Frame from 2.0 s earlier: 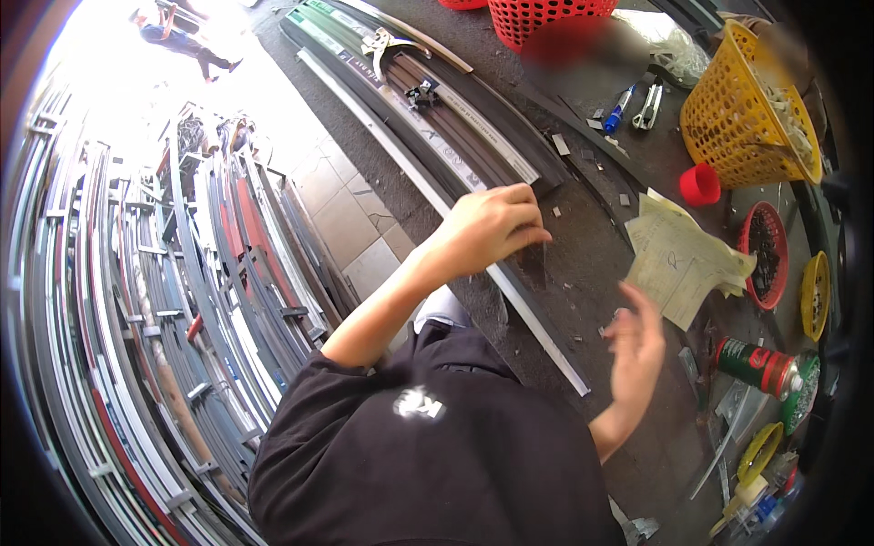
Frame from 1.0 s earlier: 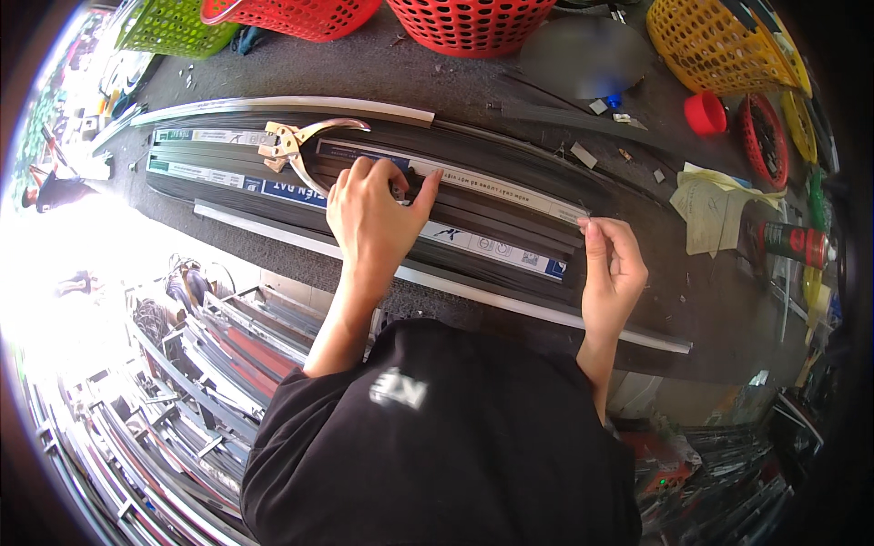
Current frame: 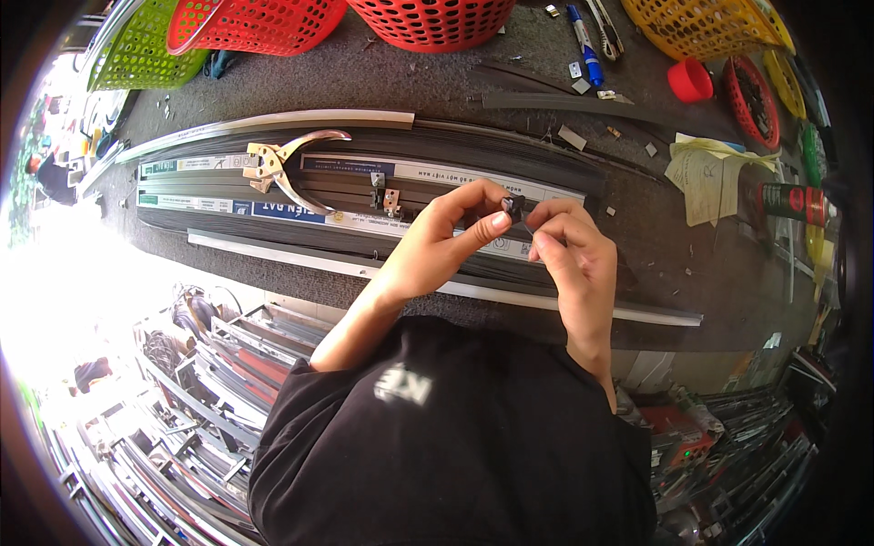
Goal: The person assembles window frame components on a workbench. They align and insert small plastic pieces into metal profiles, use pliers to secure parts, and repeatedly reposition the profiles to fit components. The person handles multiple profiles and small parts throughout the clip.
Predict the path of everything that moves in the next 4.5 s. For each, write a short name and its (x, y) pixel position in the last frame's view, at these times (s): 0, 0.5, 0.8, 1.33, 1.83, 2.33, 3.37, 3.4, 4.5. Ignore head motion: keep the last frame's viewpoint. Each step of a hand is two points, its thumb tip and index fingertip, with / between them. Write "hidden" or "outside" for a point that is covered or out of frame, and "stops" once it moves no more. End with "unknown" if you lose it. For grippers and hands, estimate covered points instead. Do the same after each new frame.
small black plastic fitting: (513, 206) (519, 212) (530, 231) (540, 228) (529, 169) (519, 125) (528, 125) (528, 126) (522, 137)
left hand: (510, 221)/(506, 217) (518, 226)/(512, 219) (527, 245)/(517, 230) (525, 247)/(517, 237) (534, 174)/(530, 163) (511, 141)/(507, 127) (506, 141)/(506, 135) stops
right hand: (534, 240)/(533, 255) (538, 249)/(537, 264) (540, 233)/(538, 242) (566, 219)/(537, 226) (579, 168)/(566, 172) (571, 109)/(568, 106) (558, 134)/(540, 122) (558, 135)/(540, 123) (540, 143)/(533, 135)

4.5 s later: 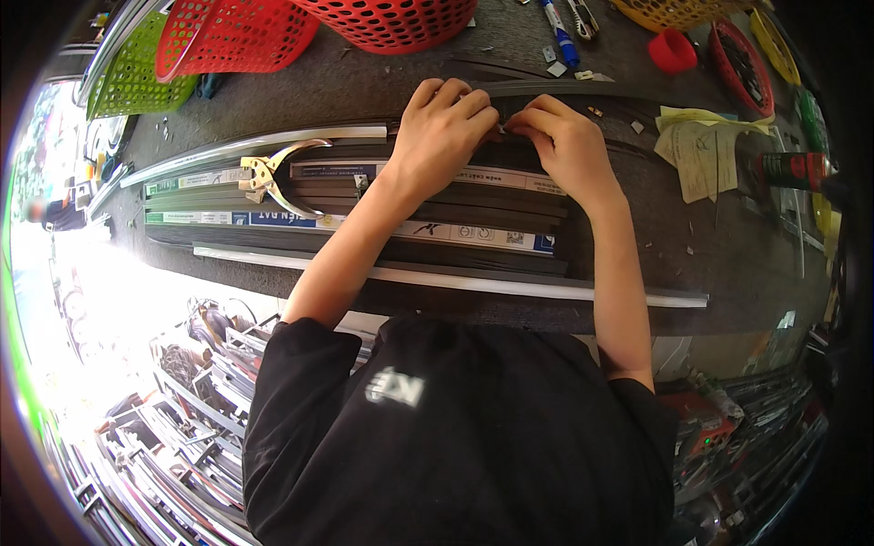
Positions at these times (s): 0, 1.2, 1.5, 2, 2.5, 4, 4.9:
small square metal plate: (373, 199) (373, 199) (373, 199) (377, 199) (456, 193) (470, 207) (471, 208)
thin grey cord: hidden (505, 149) (511, 158) (510, 160) (495, 160) stops
left hand: (486, 133)/(485, 125) (496, 178)/(492, 168) (318, 171)/(301, 128) (379, 200)/(372, 185) (434, 192)/(461, 176) (442, 200)/(471, 186) (449, 203)/(472, 189)
right hand: (520, 131)/(512, 124) (514, 175)/(506, 161) (515, 205)/(511, 203) (504, 208)/(501, 204) (478, 239)/(480, 239) (483, 241)/(488, 238) (485, 240)/(490, 241)

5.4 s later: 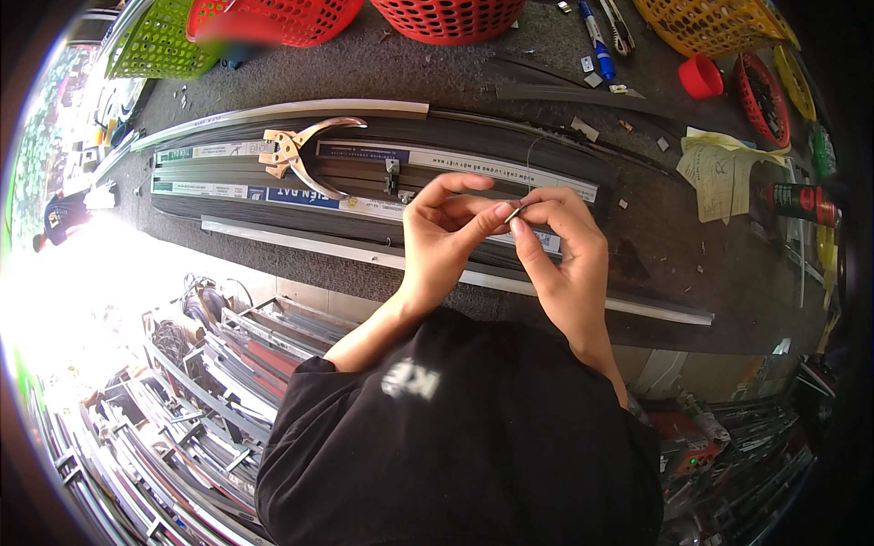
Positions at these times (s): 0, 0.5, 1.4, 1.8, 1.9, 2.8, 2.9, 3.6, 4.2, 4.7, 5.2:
small square metal plate: (513, 214) hidden hidden (525, 219) (522, 219) (525, 226) (526, 221) (525, 217) (523, 217) (535, 215) (548, 214)
left hand: (498, 210)/(489, 176) (496, 216)/(488, 169) (505, 225)/(522, 244) (530, 252)/(544, 255) (532, 256)/(538, 250) (513, 246)/(507, 232) (514, 248)/(507, 232) (486, 197)/(504, 211) (513, 197)/(523, 214) (534, 248)/(556, 219) (511, 202)/(538, 206)
right hand: (513, 226)/(515, 220) (507, 263)/(501, 257) (533, 240)/(538, 249) (541, 231)/(543, 227) (538, 235)/(537, 230) (515, 240)/(518, 231) (517, 238)/(520, 233) (526, 224)/(522, 228) (534, 227)/(543, 206) (548, 220)/(538, 221) (550, 222)/(548, 232)

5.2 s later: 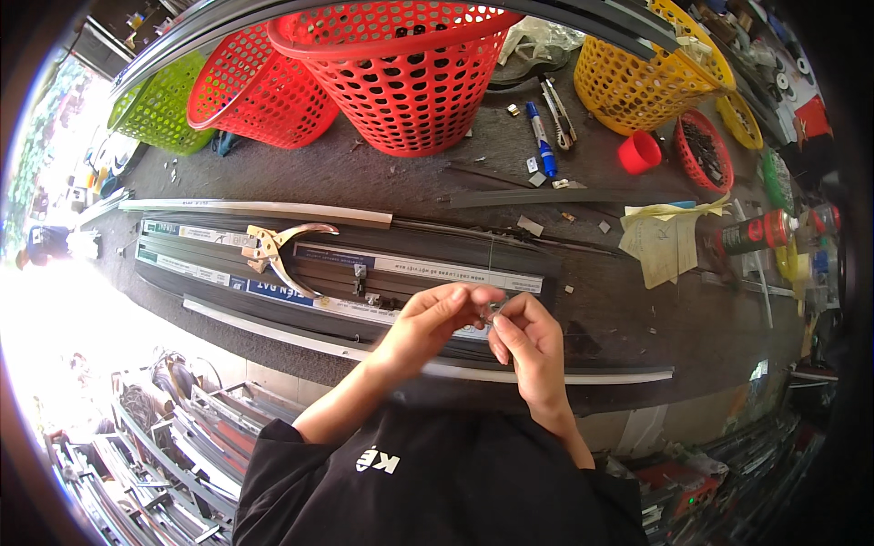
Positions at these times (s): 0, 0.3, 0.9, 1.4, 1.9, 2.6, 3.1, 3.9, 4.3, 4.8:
small square metal plate: (494, 308) (488, 311) (478, 305) (493, 295) (484, 279) (494, 266) (499, 269) stops
thin grey cord: (490, 262) (492, 263) (492, 267) (492, 270) (486, 261) (494, 289) (489, 261) stops
left hand: (463, 301)/(487, 302) (482, 321)/(496, 298) (451, 285)/(464, 282) (425, 273)/(436, 284) (458, 289)/(463, 295) (492, 329)/(496, 279) (487, 348)/(501, 339) (475, 306)/(505, 311) (495, 329)/(494, 327) (479, 317)/(480, 314)
right hand: (498, 315)/(497, 324) (490, 323)/(492, 330) (486, 317)/(480, 311) (490, 324)/(484, 329) (480, 314)/(483, 289) (493, 327)/(495, 320) (503, 312)/(499, 325) (503, 311)/(505, 307) (502, 314)/(501, 310) (492, 320)/(492, 316)

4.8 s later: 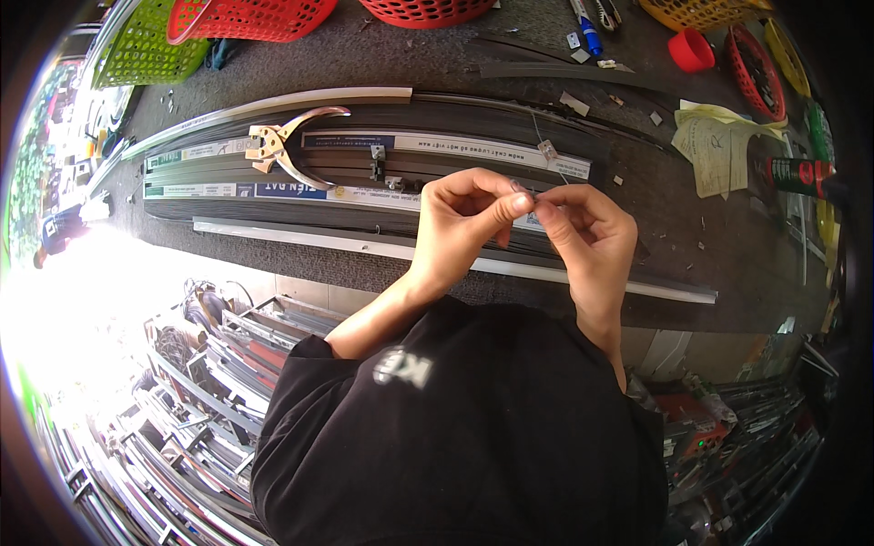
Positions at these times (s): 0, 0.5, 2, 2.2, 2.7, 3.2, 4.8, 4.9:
small square metal plate: (548, 150) (547, 151) (544, 150) (542, 143) (542, 141) (539, 142) (540, 119) (539, 120)
thin grey cord: (538, 134) (538, 134) (536, 130) (537, 128) (553, 168) (546, 175) (547, 92) (547, 92)
left hand: (520, 200)/(520, 198) (502, 178)/(514, 184) (514, 203)/(530, 211) (496, 171)/(545, 181) (531, 212)/(534, 208) (488, 179)/(496, 186) (548, 131)/(539, 100) (548, 130)/(542, 101)
right hand: (535, 205)/(535, 201) (538, 203)/(538, 201) (549, 196)/(547, 198) (555, 194)/(558, 184) (546, 200)/(541, 195) (533, 210)/(530, 212) (616, 150)/(612, 128) (616, 150)/(612, 128)

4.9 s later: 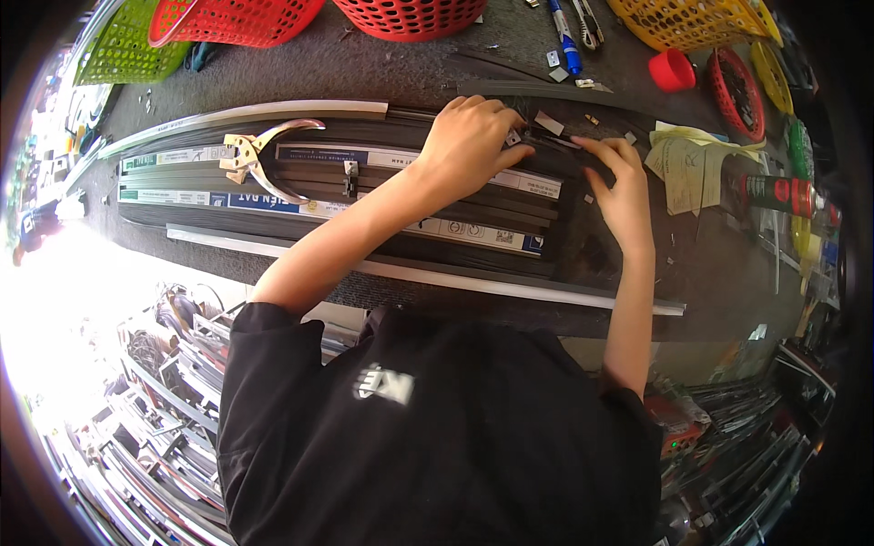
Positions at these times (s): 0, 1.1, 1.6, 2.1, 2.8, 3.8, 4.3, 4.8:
small square metal plate: (513, 138) (500, 137) (500, 137) (499, 139) (502, 139) (482, 149) hidden hidden
long white aluminium profile: (243, 112) (242, 112) (241, 118) (249, 111) (249, 114) (263, 94) (211, 107) (188, 119)
pleated mesh with black edge strip: (410, 113) (410, 113) (416, 117) (417, 122) (473, 139) (413, 119) (425, 118) (437, 105)
left hand: (522, 147)/(517, 118) (373, 111)/(369, 93) (372, 115)/(362, 111) (383, 115)/(374, 113) (454, 123)/(452, 121) (412, 108)/(401, 87) (444, 120)/(423, 91) (446, 125)/(430, 86)
right hand: (589, 167)/(586, 146) (711, 232)/(708, 231) (533, 152)/(532, 127) (499, 148)/(496, 132) (507, 142)/(501, 129) (486, 151)/(479, 141) (494, 136)/(485, 122) (493, 106)/(493, 93)

